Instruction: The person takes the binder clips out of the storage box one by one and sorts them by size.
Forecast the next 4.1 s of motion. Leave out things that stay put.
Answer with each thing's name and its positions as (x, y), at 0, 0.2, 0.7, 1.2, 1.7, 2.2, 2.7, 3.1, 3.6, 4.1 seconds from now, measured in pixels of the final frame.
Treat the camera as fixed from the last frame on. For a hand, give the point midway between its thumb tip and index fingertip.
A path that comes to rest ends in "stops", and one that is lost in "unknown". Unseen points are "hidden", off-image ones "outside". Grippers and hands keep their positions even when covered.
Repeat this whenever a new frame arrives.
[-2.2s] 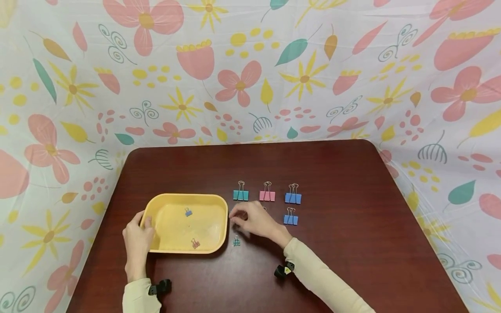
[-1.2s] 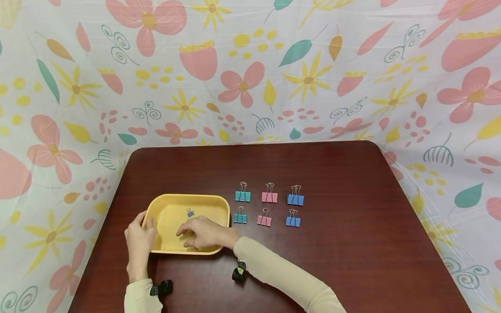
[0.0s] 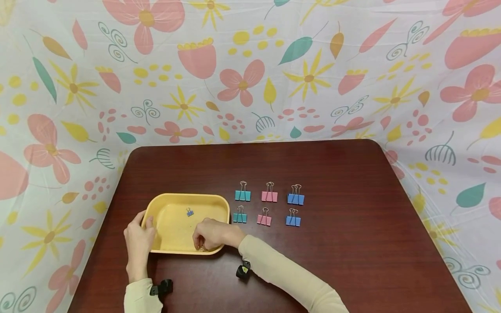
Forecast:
small pink binder clip: hidden hidden hidden (193, 225) (214, 209) (234, 214) (253, 217) (260, 224) (265, 235) (266, 234)
right hand: (211, 247) (209, 247) (201, 243) (200, 225) (223, 206) (241, 208) (260, 212) (267, 219) (272, 230) (272, 228)

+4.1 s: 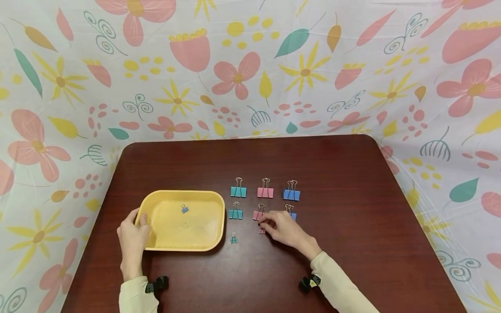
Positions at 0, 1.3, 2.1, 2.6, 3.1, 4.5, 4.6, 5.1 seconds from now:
small blue binder clip: (185, 210) (185, 210) hidden hidden (188, 225) (212, 217) (219, 216) (239, 218)
right hand: (268, 225) (208, 204) (189, 217) (186, 218) (193, 225) (217, 214) (222, 213) (245, 215)

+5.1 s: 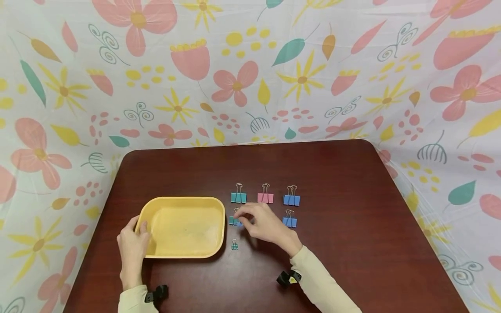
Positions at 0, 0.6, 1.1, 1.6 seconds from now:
small blue binder clip: (239, 223) (268, 224) (281, 230) (287, 238)
right hand: (245, 219) (274, 219) (287, 225) (294, 234)

